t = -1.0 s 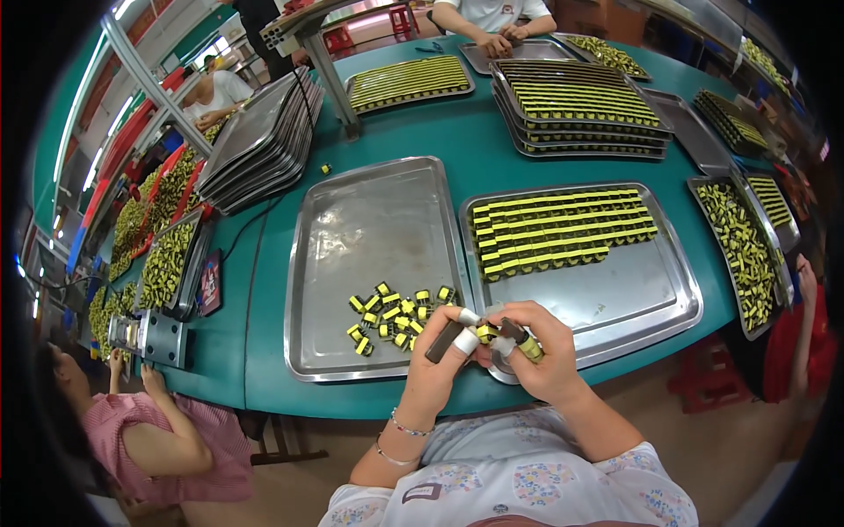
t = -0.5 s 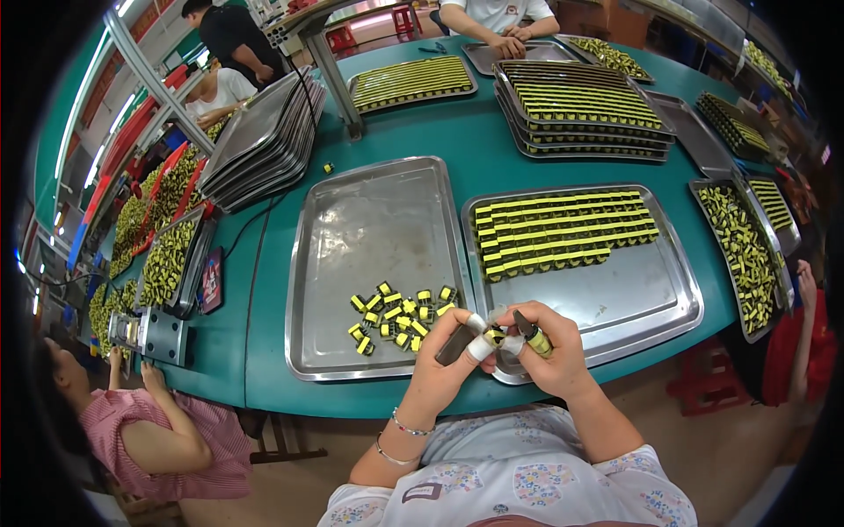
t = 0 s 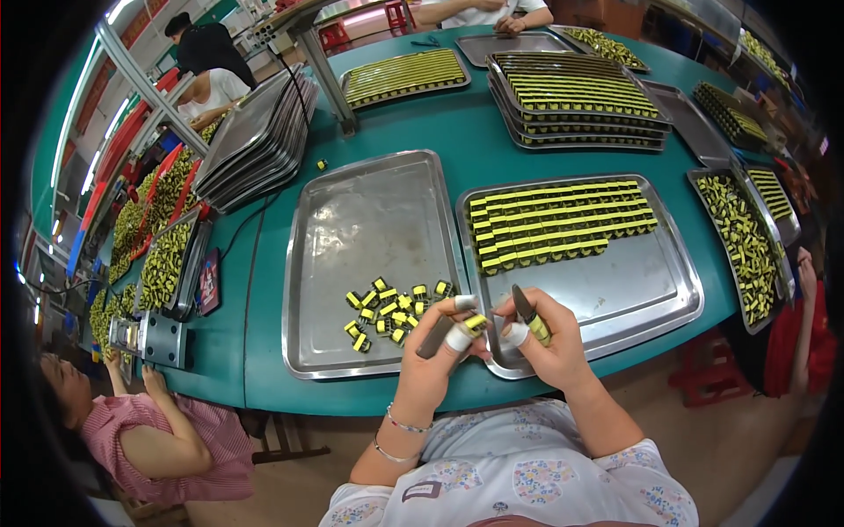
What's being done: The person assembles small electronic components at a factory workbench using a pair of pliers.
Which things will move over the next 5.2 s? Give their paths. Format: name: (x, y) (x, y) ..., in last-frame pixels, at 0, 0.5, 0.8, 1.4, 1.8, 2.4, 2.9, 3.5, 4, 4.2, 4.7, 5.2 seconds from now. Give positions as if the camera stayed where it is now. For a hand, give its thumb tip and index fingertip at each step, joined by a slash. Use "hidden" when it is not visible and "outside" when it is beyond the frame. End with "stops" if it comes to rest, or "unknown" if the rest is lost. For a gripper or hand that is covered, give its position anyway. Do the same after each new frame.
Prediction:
pliers with yellow-green handles: (531, 318) (506, 322) (509, 326) (507, 331) (511, 326) (509, 329) (513, 327) (510, 336) (513, 330) (512, 332) (503, 319) (508, 318)
small yellow and black transformer: (475, 324) (450, 311) (452, 312) (452, 317) (458, 319) (469, 326) (462, 320) (463, 323) (463, 323) (465, 323) (472, 332) (483, 336)
flat dark metal plate: (439, 339) (427, 336) (427, 338) (426, 339) (429, 340) (433, 341) (429, 336) (431, 342) (431, 341) (433, 342) (445, 352) (409, 346)
left hand: (465, 331)/(469, 307) (437, 317)/(451, 293) (436, 315)/(446, 291) (443, 323)/(447, 292) (445, 321)/(459, 296) (457, 327)/(470, 309) (456, 326)/(457, 303) (469, 336)/(454, 311) (468, 334)/(453, 309) (471, 335)/(456, 310) (451, 319)/(464, 300) (371, 327)/(415, 298)
right hand: (506, 331)/(506, 313) (503, 339)/(503, 314) (502, 340)/(504, 318) (502, 348)/(501, 324) (509, 340)/(507, 317) (523, 336)/(511, 319) (521, 339)/(511, 319) (520, 345)/(512, 325) (518, 341)/(511, 320) (519, 343)/(513, 323) (485, 338)/(472, 316) (487, 342)/(477, 331)

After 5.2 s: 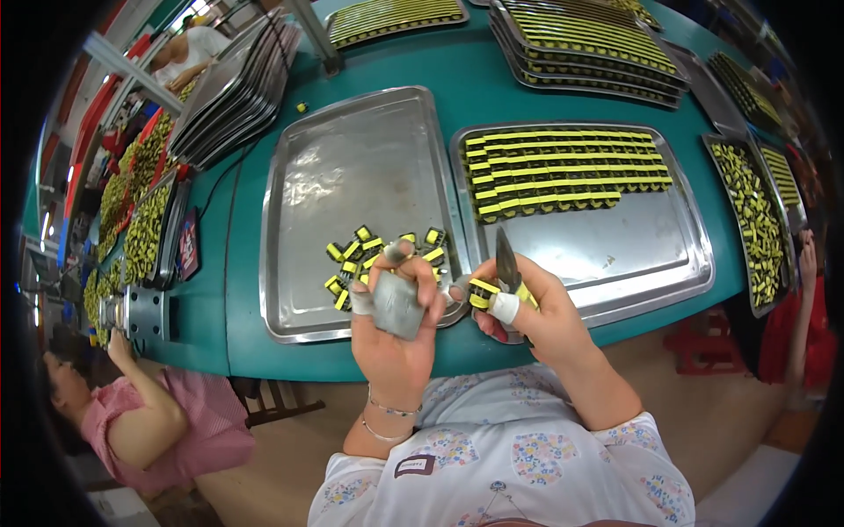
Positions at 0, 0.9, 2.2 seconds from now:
pliers with yellow-green handles: (512, 274) (488, 321) (494, 311)
small yellow and black transformer: (483, 294) (448, 312) (454, 308)
flat dark metal plate: (397, 304) (408, 316) (427, 308)
left hand: (353, 283)/(404, 248) (339, 322)/(406, 226) (382, 336)/(422, 225)
right hand: (487, 302)/(476, 287) (464, 322)/(447, 296) (468, 320)/(459, 300)

